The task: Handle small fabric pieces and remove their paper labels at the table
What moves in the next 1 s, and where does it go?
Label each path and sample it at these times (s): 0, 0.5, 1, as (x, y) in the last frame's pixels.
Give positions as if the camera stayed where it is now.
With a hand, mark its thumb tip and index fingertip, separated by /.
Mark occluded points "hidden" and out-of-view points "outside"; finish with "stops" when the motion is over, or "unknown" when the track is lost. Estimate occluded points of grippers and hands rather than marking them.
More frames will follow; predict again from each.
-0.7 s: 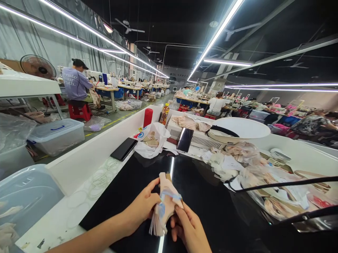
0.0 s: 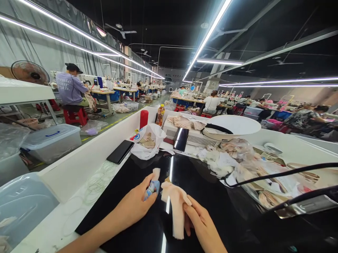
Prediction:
stack of beige fabric pieces: (177, 204) (169, 222) (162, 203)
small beige fabric bunch with blue-white paper: (153, 184) (163, 182) (163, 182)
left hand: (156, 192)/(154, 174) (168, 224)/(174, 209) (163, 200)/(159, 198)
right hand: (182, 200)/(180, 212) (173, 222)/(169, 228) (179, 208)/(178, 206)

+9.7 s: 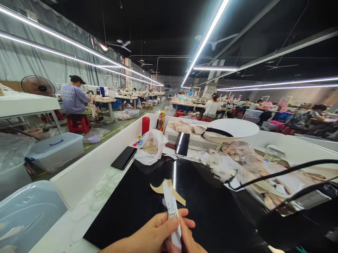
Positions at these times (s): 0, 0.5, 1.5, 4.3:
fabric bundle with blue-white printed paper label: (172, 211) (173, 210) (182, 218) (190, 234)
thin pale rubber band: (173, 216) (172, 217) (179, 223) (185, 236)
left hand: (178, 217)/(188, 216) (187, 221)/(180, 237) (182, 238)/(178, 221) (190, 247)/(187, 233)

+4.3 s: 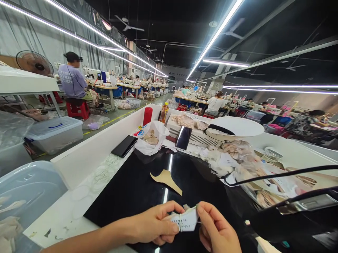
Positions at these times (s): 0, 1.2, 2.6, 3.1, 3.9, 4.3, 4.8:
fabric bundle with blue-white printed paper label: (185, 221) hidden (174, 206) (178, 210) (175, 216) stops
thin pale rubber band: (180, 222) (120, 169) hidden hidden hidden hidden hidden
right hand: (197, 205)/(195, 213) (129, 170)/(126, 166) (188, 221)/(181, 210) (190, 211)/(187, 216) (181, 217)/(176, 210) (181, 220)/(172, 210) (179, 216)/(173, 215)

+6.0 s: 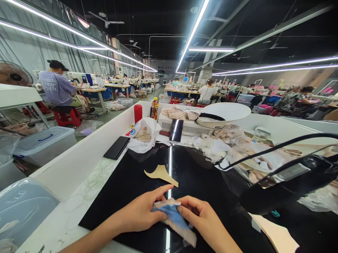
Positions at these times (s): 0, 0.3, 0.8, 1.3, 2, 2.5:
fabric bundle with blue-white printed paper label: (172, 214) (173, 215) (171, 211) (168, 213) (165, 211) (167, 212)
left hand: (165, 217)/(173, 187) (165, 221)/(176, 190) (172, 220)/(173, 190) (169, 200)/(158, 208) (169, 194)/(160, 203) (171, 195)/(162, 203)
right hand: (176, 207)/(172, 208) (174, 204)/(174, 211) (175, 200)/(174, 206) (171, 200)/(166, 201) (171, 218)/(169, 221) (184, 205)/(179, 193)

